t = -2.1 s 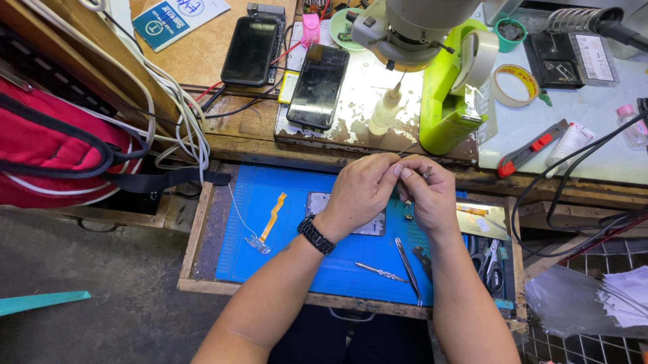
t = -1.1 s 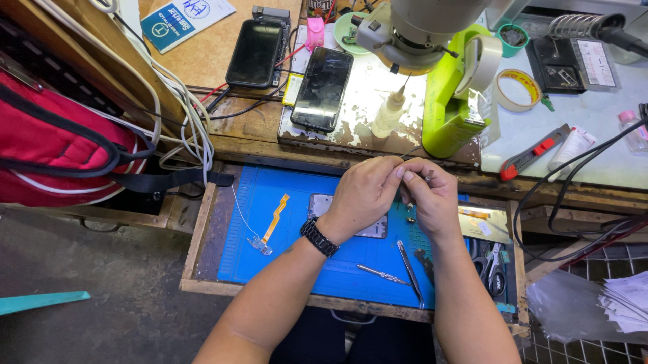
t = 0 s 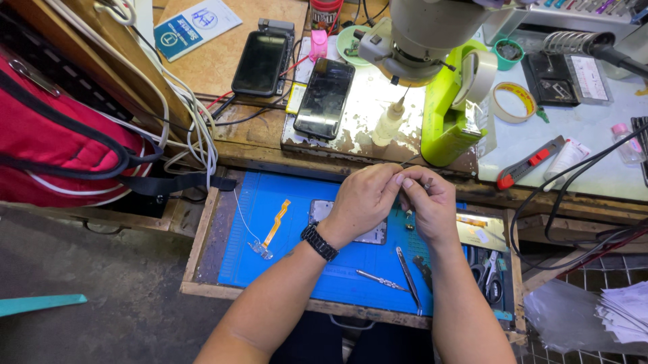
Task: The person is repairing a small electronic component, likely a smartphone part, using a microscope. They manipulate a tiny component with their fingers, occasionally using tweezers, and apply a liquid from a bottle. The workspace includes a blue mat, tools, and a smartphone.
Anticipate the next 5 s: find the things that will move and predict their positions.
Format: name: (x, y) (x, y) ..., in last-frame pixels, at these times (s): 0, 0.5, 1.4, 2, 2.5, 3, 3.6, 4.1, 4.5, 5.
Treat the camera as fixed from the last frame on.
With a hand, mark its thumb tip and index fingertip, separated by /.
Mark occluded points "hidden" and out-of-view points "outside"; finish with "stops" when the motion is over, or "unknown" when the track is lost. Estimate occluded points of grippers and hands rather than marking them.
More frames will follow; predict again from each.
left hand: (401, 175)/(401, 174) (400, 175)/(401, 170) (389, 169)/(397, 164) (387, 168)/(394, 158) (401, 182)/(398, 159) (401, 186)/(384, 171) (396, 184)/(385, 168) (395, 179)/(389, 161) (400, 186)/(391, 165) (400, 190)/(381, 179)
right hand: (405, 179)/(398, 178) (405, 179)/(397, 177) (403, 177)/(394, 182) (402, 177)/(394, 182) (399, 179)/(395, 181) (395, 188)/(394, 182) (404, 186)/(397, 173) (403, 184)/(399, 171) (397, 186)/(397, 171) (395, 191)/(394, 175)

